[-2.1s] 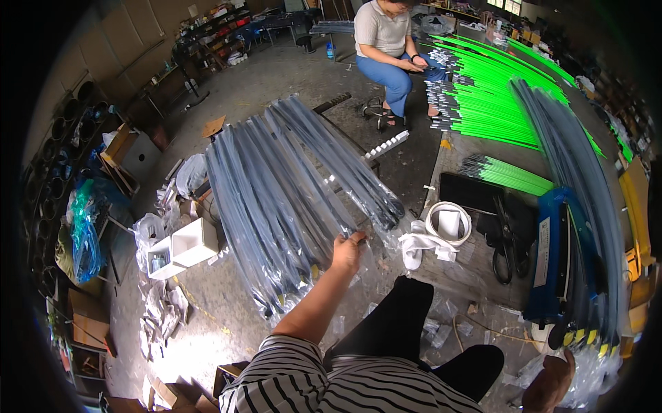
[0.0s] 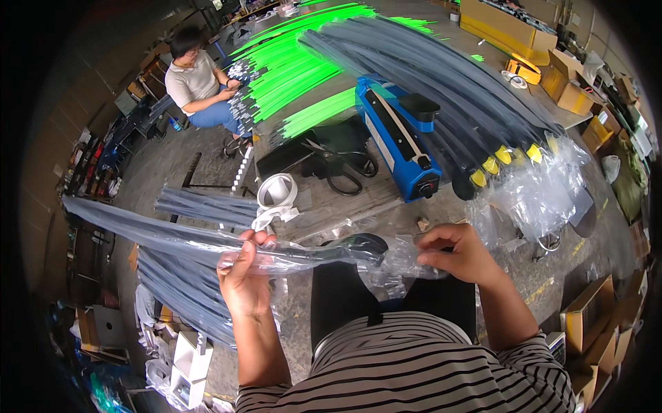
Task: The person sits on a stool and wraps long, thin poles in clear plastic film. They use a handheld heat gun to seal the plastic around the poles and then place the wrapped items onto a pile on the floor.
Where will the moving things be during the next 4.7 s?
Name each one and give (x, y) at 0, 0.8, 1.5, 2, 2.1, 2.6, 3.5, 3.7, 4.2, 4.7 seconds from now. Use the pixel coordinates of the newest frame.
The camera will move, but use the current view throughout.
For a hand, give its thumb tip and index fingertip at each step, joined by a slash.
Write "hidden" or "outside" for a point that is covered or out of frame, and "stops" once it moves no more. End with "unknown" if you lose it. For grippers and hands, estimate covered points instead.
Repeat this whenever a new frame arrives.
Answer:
long dark pole in clear plastic sleeve: (212, 246) (234, 250) (264, 189) (271, 177) (272, 179) (270, 175) (274, 175) (275, 176) (267, 180) (242, 241)
left hand: (247, 245)/(248, 232) (226, 244)/(230, 231) (276, 178)/(280, 175) (288, 165)/(290, 164) (288, 164)/(290, 163) (291, 162)/(293, 159) (291, 163)/(292, 161) (291, 163)/(291, 161) (289, 168)/(289, 166) (271, 240)/(276, 226)
right hand: (422, 256)/(424, 242) (451, 180)/(447, 190) (451, 123)/(459, 136) (458, 107)/(464, 111) (462, 107)/(465, 104) (455, 143)/(440, 123) (443, 163)/(437, 157) (442, 164)/(437, 157) (463, 163)/(452, 147) (387, 270)/(372, 227)

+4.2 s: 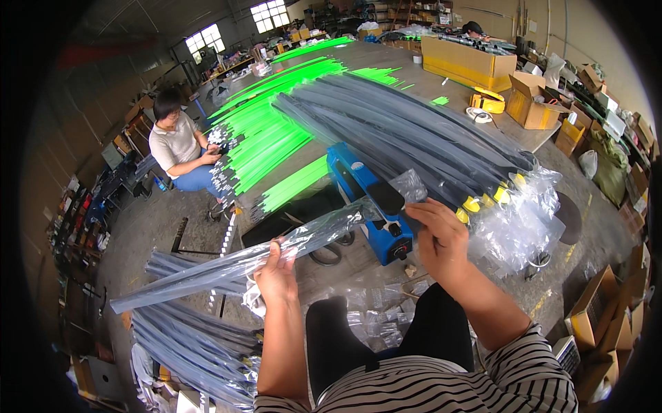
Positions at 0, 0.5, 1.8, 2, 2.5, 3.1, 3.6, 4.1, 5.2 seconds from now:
long dark pole in clear plastic sleeve: (253, 257) (237, 318) hidden hidden hidden hidden hidden hidden hidden
long dark pole in clear plastic sleeve: hidden hidden (208, 285) (204, 288) (195, 300) (197, 333) (200, 333) (207, 329) (233, 338)
left hand: (273, 245)/(273, 242) (263, 316)/(266, 303) (280, 291)/(285, 302) (271, 300)/(277, 304) (271, 341)/(275, 346) (191, 337)/(209, 327) (199, 332)/(204, 330) (220, 331)/(220, 326) (222, 334)/(222, 320)
right hand: (430, 228)/(418, 216) (367, 335)/(348, 303) unknown

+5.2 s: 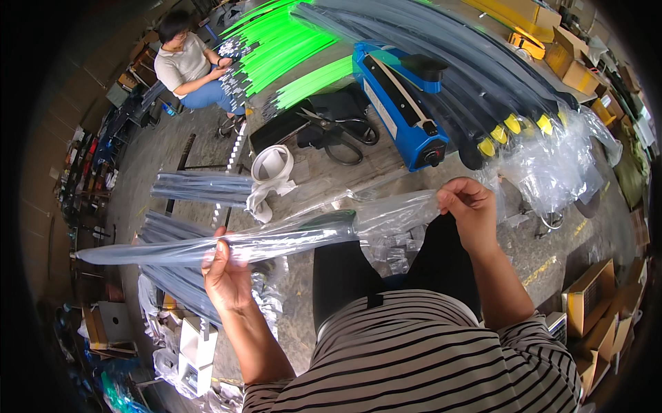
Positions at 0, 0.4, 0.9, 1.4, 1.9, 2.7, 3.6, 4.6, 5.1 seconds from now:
long dark pole in clear plastic sleeve: (228, 248) (228, 249) (227, 251) (237, 224) (267, 158) (265, 154) (270, 154) (241, 205) outside
left hand: (217, 246)/(218, 229) (208, 248)/(210, 233) (214, 250)/(214, 234) (237, 217)/(240, 206) (282, 142)/(284, 147) (282, 138)/(284, 143) (284, 141)/(283, 141) (266, 193)/(270, 178) (267, 206)/(272, 199)
right hand: (442, 195)/(442, 195) (414, 203)/(412, 198) (433, 163)/(424, 171) (438, 133)/(447, 143) (439, 81)/(453, 84) (457, 95)/(442, 74) (451, 117)/(442, 112) (395, 227)/(371, 181) (566, 81)/(561, 58)

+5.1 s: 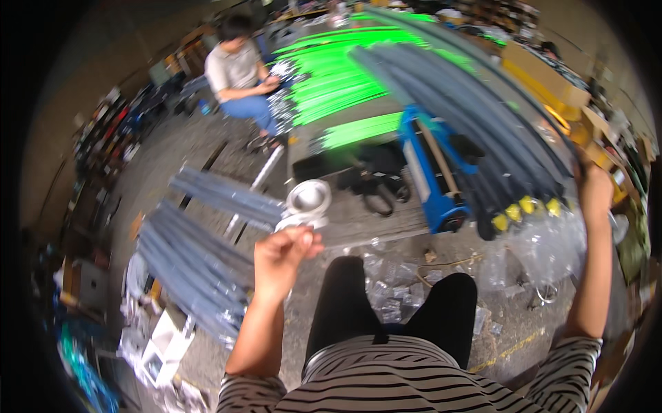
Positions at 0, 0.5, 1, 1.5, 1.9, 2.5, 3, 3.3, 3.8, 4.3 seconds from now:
long dark pole in clear plastic sleeve: hidden (218, 217) (222, 214) (211, 217) (206, 218) (179, 232) (193, 250) (222, 245) (263, 244) (237, 246)
left hand: (303, 236)/(308, 230) (280, 237)/(281, 243) (281, 232)/(285, 236) (256, 239)/(259, 241) (248, 236)/(248, 238) (361, 312)/(361, 295) (158, 240)/(169, 232) (226, 240)/(232, 235) (306, 264)/(306, 256) (226, 247)/(232, 240)
right hand: (580, 168)/(580, 147) (527, 252)/(525, 232) (492, 276)/(488, 254) (465, 279)/(463, 279) (446, 296)/(445, 287) (362, 304)/(365, 289) (428, 313)/(430, 308) (425, 312)/(428, 302) (405, 305)/(412, 280) (505, 240)/(499, 239)

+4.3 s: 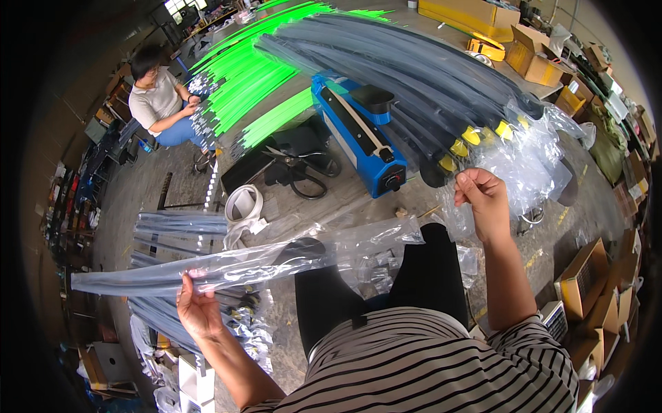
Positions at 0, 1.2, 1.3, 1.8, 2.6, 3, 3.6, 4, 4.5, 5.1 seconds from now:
long dark pole in clear plastic sleeve: (202, 274) (191, 276) (192, 276) (197, 269) (223, 204) (229, 206) (231, 203) (234, 203) (233, 201) (199, 268)
left hand: (184, 282)/(186, 273) (171, 292)/(170, 277) (172, 293)/(171, 279) (180, 286)/(178, 272) (231, 199)/(234, 196) (233, 198)/(236, 195) (236, 196)/(240, 193) (236, 196)/(240, 192) (236, 195)/(240, 192) (208, 266)/(213, 261)
right hand: (456, 182)/(450, 183) (403, 195)/(394, 202) (421, 174)/(409, 180) (389, 162)/(394, 180) (393, 92)/(412, 98) (404, 85)/(406, 75) (408, 142)/(396, 128) (406, 148)/(395, 141) (405, 148)/(394, 140) (342, 260)/(308, 235)

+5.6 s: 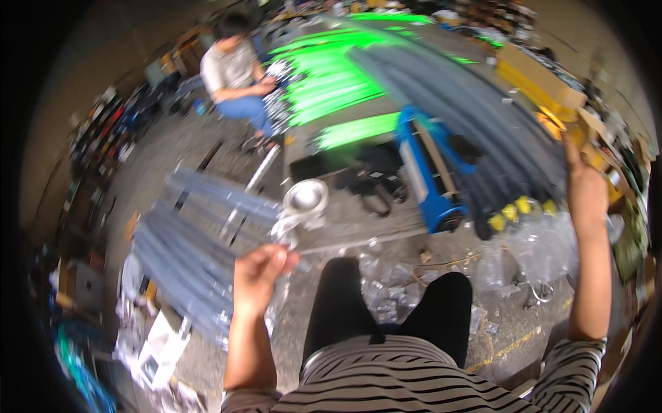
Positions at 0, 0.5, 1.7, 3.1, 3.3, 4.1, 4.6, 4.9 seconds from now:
long dark pole in clear plastic sleeve: hidden (220, 223) (165, 230) (244, 233) (251, 235) (254, 248) (283, 204) (296, 182)
left hand: (279, 255)/(283, 251) (283, 251)/(276, 256) (355, 302)/(346, 285) (326, 270)/(324, 262) (292, 256)/(292, 251) (253, 256)/(252, 261) (308, 206)/(308, 200) (334, 179)/(334, 178)

